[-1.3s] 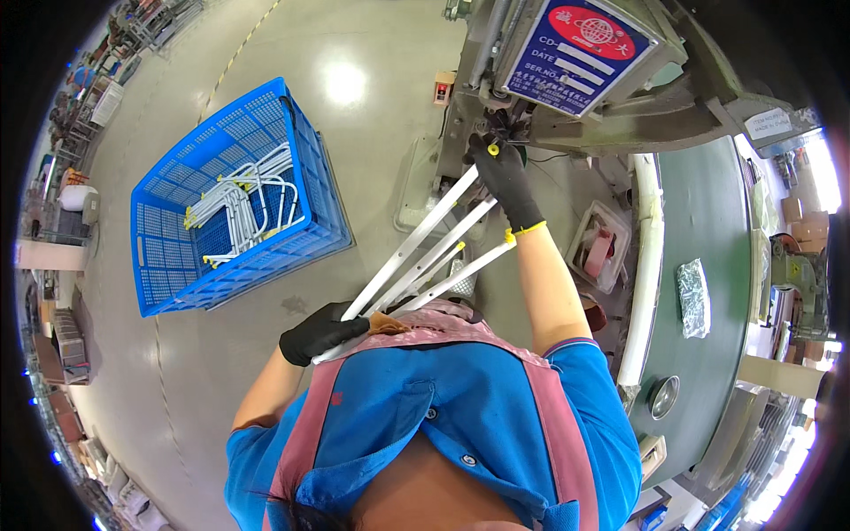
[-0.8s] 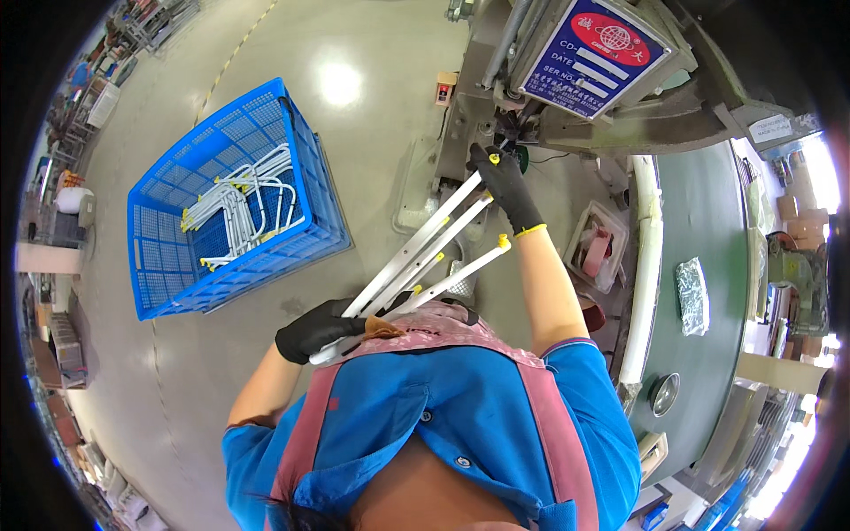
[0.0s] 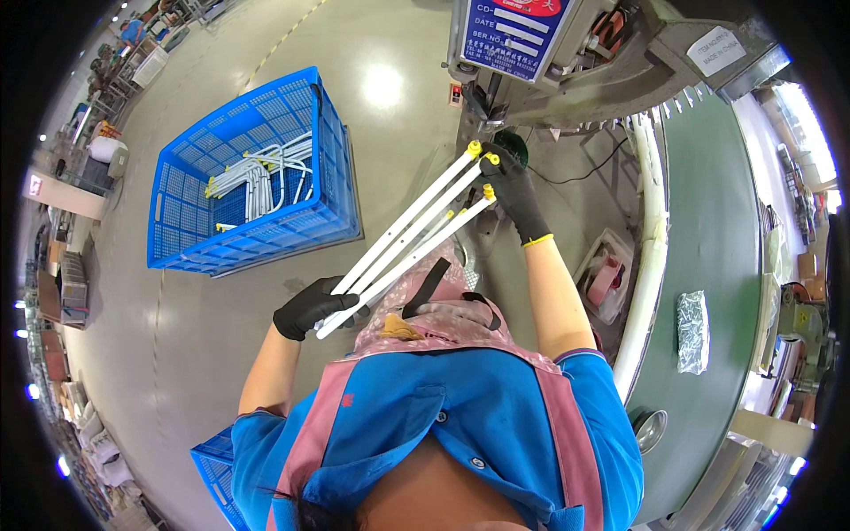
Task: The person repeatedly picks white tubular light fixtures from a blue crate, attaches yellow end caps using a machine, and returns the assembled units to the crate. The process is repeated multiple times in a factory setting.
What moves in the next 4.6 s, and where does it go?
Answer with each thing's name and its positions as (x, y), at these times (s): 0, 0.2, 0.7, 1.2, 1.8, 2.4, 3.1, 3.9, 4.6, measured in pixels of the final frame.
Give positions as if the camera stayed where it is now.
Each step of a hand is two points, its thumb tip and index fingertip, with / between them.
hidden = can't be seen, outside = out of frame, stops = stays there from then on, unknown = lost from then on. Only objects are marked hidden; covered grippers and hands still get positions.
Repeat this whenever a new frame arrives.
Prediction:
bundle of white bent tubes with yellow caps: (409, 239) (410, 235) (416, 238) (401, 232) (399, 242) (405, 245) (402, 228) (394, 224) (387, 237)
left hand: (357, 299)/(366, 289) (356, 299)/(364, 290) (359, 303)/(367, 294) (352, 300)/(359, 295) (348, 307)/(353, 304) (360, 331)/(367, 309) (365, 327)/(368, 303) (351, 312)/(353, 290) (347, 316)/(351, 298)
right hand: (483, 160)/(485, 147) (483, 166)/(484, 152) (485, 168)/(487, 155) (474, 147)/(477, 134) (456, 138)/(458, 143) (468, 194)/(467, 193) (487, 145)/(485, 136) (467, 150)/(459, 128) (462, 150)/(466, 138)

